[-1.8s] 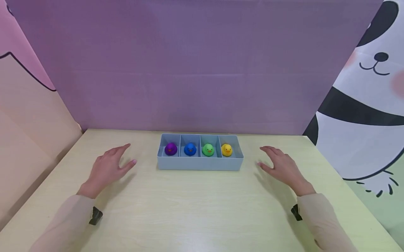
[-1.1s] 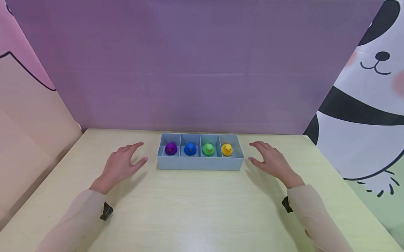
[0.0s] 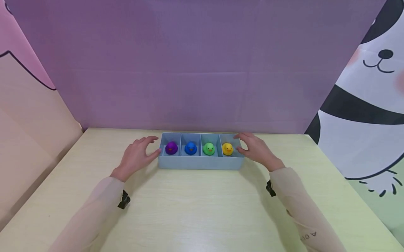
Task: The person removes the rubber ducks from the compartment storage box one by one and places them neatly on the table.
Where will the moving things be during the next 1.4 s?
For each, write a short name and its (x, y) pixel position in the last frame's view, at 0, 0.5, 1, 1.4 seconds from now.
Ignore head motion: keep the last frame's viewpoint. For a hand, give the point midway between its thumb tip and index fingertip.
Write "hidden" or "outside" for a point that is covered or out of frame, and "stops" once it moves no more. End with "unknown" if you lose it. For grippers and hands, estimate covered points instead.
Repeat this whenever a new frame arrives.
right hand: (242, 143) (238, 144) (235, 146) (234, 147)

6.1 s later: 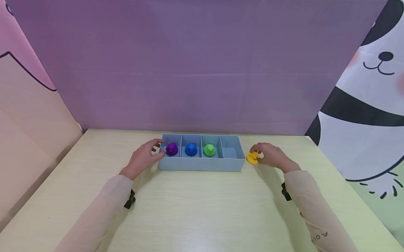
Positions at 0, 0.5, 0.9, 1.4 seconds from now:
right hand: (260, 156) (259, 154) (258, 146) (249, 143)

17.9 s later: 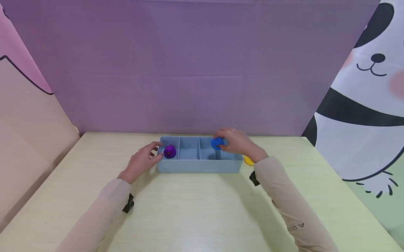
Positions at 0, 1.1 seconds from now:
blue rubber duck: (218, 143) (250, 145)
right hand: (224, 143) (256, 145)

